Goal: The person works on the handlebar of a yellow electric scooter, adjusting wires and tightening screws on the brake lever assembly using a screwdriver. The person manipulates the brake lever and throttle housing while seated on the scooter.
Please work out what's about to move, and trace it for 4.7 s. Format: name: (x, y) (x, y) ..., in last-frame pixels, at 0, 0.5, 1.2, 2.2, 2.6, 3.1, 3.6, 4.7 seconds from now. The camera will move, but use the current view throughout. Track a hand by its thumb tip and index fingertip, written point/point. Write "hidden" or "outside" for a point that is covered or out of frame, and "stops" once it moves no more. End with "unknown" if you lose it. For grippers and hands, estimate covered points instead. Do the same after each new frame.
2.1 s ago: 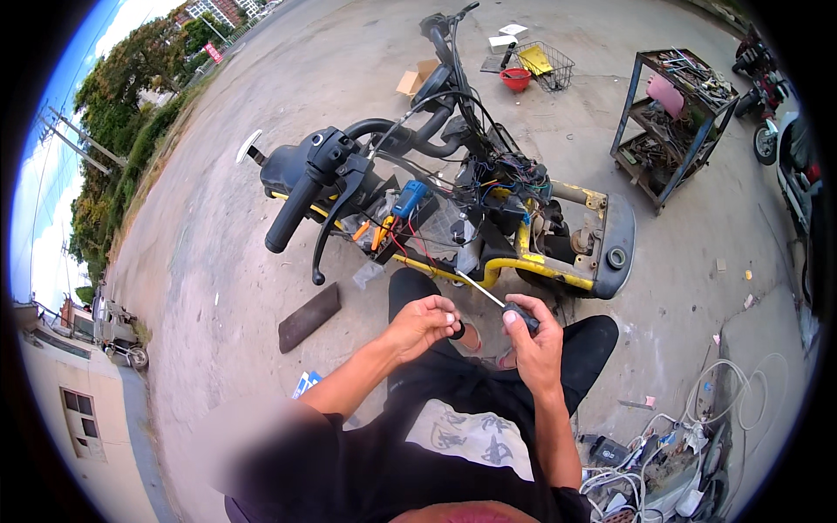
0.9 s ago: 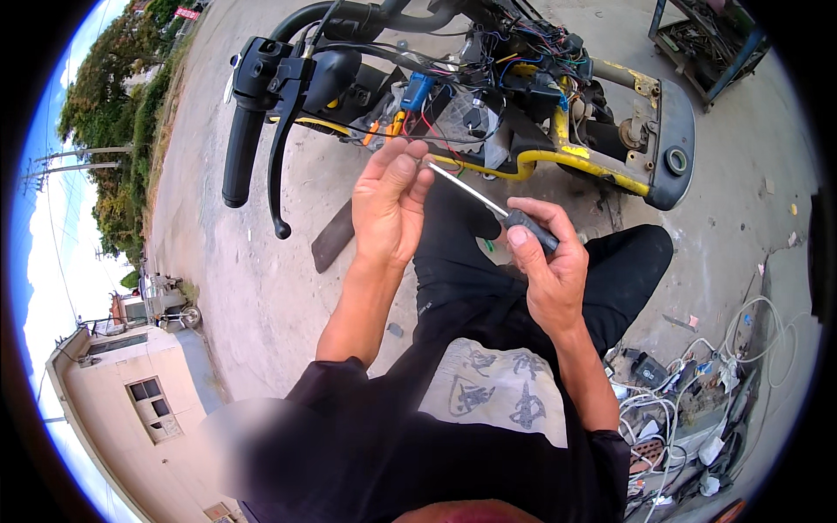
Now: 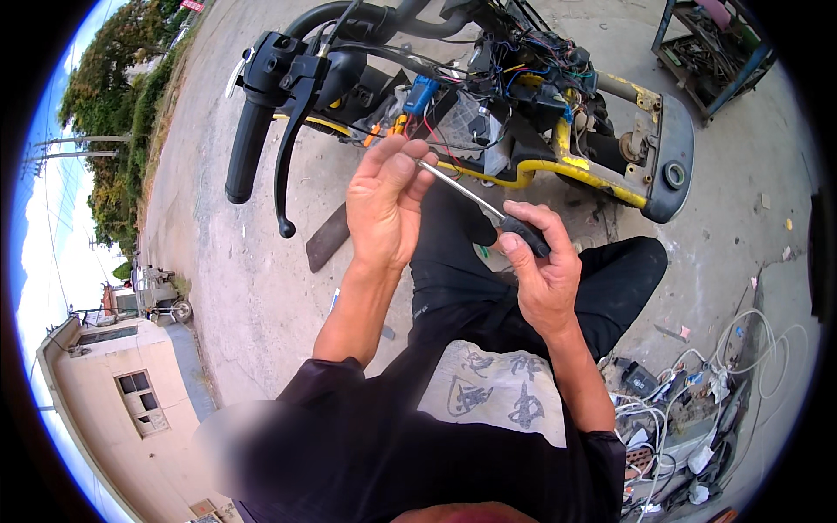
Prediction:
black-handled screwdriver: (501, 218) (461, 201) (389, 130) (375, 128) (364, 116) (372, 131) (386, 122) (376, 85)
small metal screw: (417, 161) (385, 128) (295, 69) (299, 69) hidden hidden hidden hidden
left hand: (400, 159)/(399, 139) (373, 132)/(376, 111) (285, 80)/(295, 65) (293, 82)/(299, 62) (287, 83)/(290, 64) (293, 81)/(296, 61) (315, 95)/(332, 72) (308, 360)/(307, 314)
right hand: (505, 235)/(511, 207) (462, 225)/(470, 197) (396, 172)/(414, 115) (380, 163)/(397, 119) (379, 158)/(397, 103) (376, 166)/(396, 113) (391, 154)/(400, 98) (389, 111)/(400, 73)

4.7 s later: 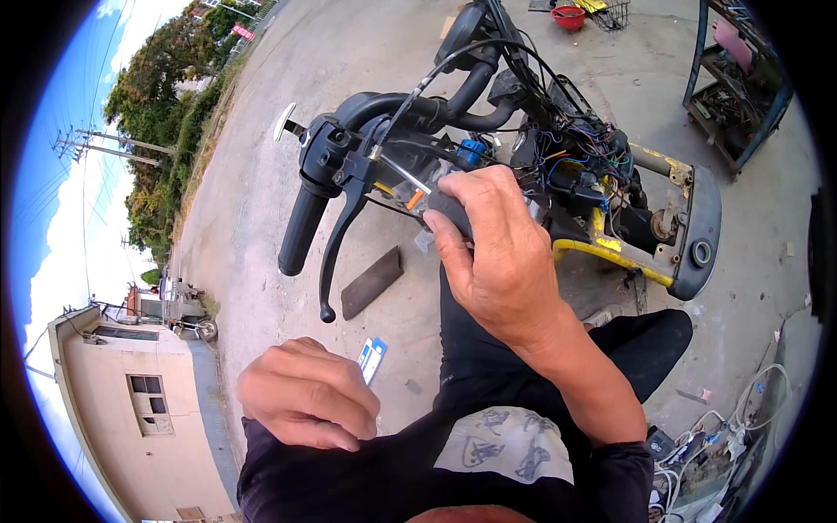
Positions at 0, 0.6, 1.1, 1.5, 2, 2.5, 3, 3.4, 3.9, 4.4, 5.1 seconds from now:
black-handled screwdriver: (429, 194) (439, 190) (429, 195) (435, 194) (428, 207) (427, 193) (445, 190) (458, 186) (462, 178) (477, 169) (465, 180)
left hand: (353, 433)/(357, 398) (347, 172)/(332, 119) (335, 176)/(327, 126) (340, 170)/(321, 123) (333, 179)/(328, 124) (338, 177)/(332, 126) (348, 173)/(347, 126) (355, 167)/(354, 125) (364, 164)/(363, 125) stops
right hand: (439, 218)/(452, 185) (444, 219)/(455, 177) (440, 221)/(451, 185) (442, 221)/(452, 179) (430, 245)/(433, 185) (441, 226)/(451, 169) (446, 216)/(456, 181) (462, 204)/(470, 169) (478, 192)/(482, 164) (488, 185)/(492, 164) (479, 182)/(478, 154)

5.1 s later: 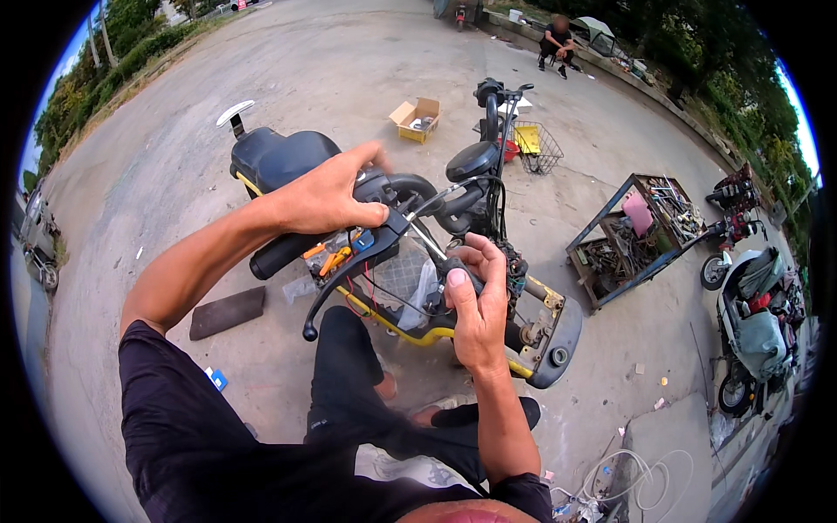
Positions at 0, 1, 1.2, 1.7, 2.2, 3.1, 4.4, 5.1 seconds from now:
black-handled screwdriver: (445, 260) (433, 260) (434, 257) (438, 256) (422, 251) (413, 248) (420, 264) (431, 255)
left hand: (380, 212)/(385, 178) (376, 208)/(377, 173) (368, 207)/(375, 171) (382, 215)/(378, 173) (377, 181)/(383, 178) (363, 184)/(372, 174) (364, 199)/(379, 176) (368, 192)/(384, 181)
right hand: (455, 266)/(462, 248) (431, 271)/(443, 257) (434, 273)/(449, 255) (446, 274)/(457, 255) (428, 276)/(432, 253) (415, 281)/(428, 255) (430, 256)/(410, 245) (432, 264)/(424, 240)

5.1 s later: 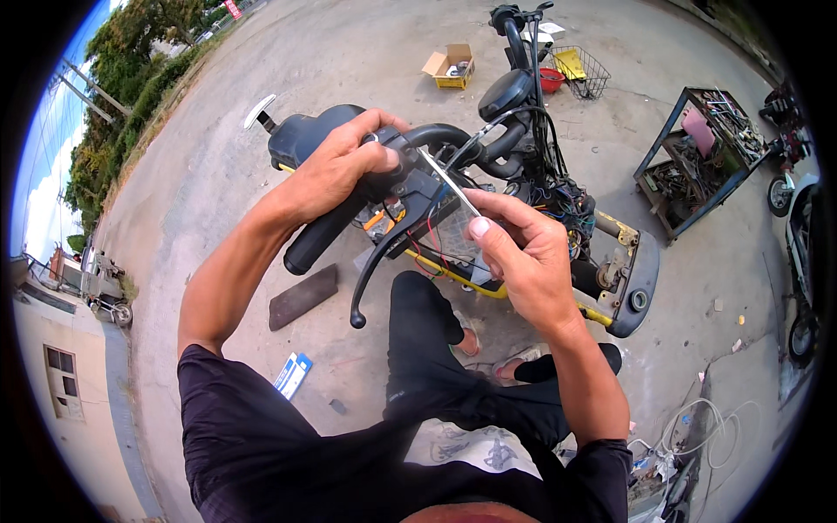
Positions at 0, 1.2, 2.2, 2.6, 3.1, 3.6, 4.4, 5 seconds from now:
black-handled screwdriver: (475, 213) (471, 205) (490, 214) (454, 189) (471, 207) (456, 212) (469, 217) (473, 213)
right hand: (477, 224)/(465, 197) (485, 207)/(460, 190) (494, 209)/(471, 186) (483, 235)/(473, 191) (486, 231)/(483, 212) (466, 244)/(470, 226) (467, 230)/(470, 215) (475, 231)/(477, 205)

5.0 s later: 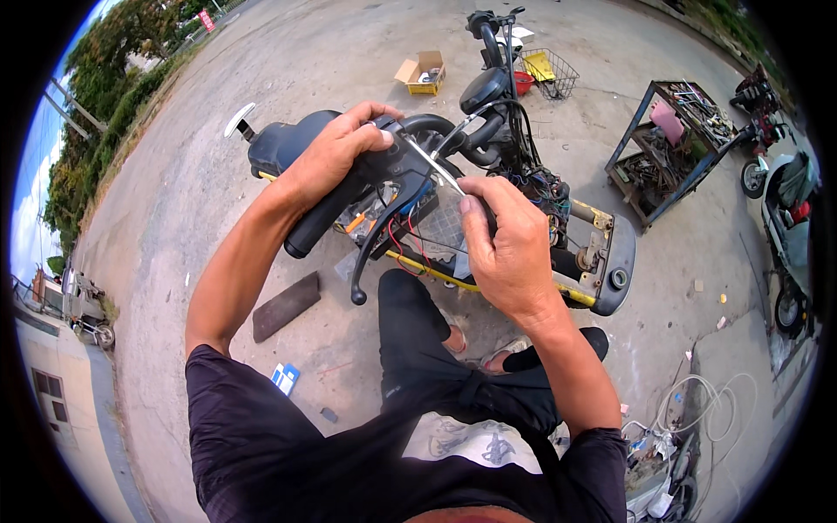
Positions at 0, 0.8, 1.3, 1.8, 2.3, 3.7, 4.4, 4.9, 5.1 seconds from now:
black-handled screwdriver: (462, 192) (468, 199) (438, 171) (442, 174) (447, 177) (463, 204) (500, 218) (586, 328) (599, 354)
small metal screw: hidden hidden hidden hidden hidden hidden hidden (448, 282) (482, 380)
left hand: (384, 136)/(400, 122) (384, 135)/(401, 123) (385, 138)/(402, 124) (385, 138)/(401, 123) (385, 137)/(401, 116) (385, 145)/(415, 132) (402, 148)/(409, 133) (438, 268)/(454, 269) (467, 384)/(478, 379)
right hand: (465, 208)/(465, 186) (455, 208)/(457, 173) (457, 225)/(457, 187) (466, 214)/(456, 177) (479, 213)/(463, 181) (460, 213)/(462, 183) (508, 234)/(509, 204) (580, 334)/(585, 324) (595, 358)/(598, 351)

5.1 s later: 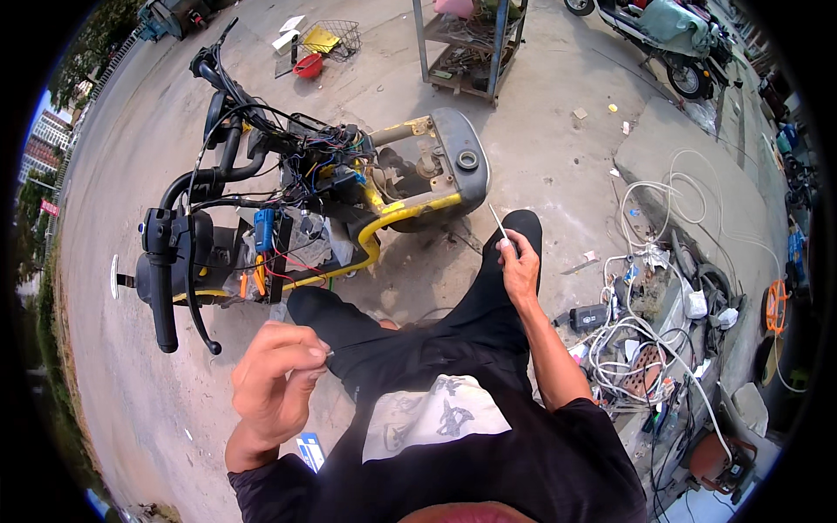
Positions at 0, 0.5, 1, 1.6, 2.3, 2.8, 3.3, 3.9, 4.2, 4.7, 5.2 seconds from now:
black-handled screwdriver: (505, 235) (511, 231) (535, 267) (609, 357) (605, 24) (315, 45) (192, 159) (195, 205) stops
small metal screw: (328, 353) (385, 159) (416, 62) outside (597, 3) (298, 72) (187, 185) (192, 228) stops
left hand: (324, 363)/(316, 356) (375, 166)/(378, 161) (404, 65)/(406, 63) outside outside/(597, 13) (286, 69)/(307, 81) (217, 246)/(165, 240) (216, 247)/(170, 241) (219, 248)/(174, 242) (216, 244)/(170, 239) (214, 243)/(170, 238)
right hand: (503, 241)/(502, 233) (508, 242)/(511, 233) (531, 271)/(533, 266) (632, 330)/(626, 322) (609, 45)/(601, 34) (314, 78)/(298, 61) (197, 183)/(184, 175) (202, 226)/(189, 218) stops

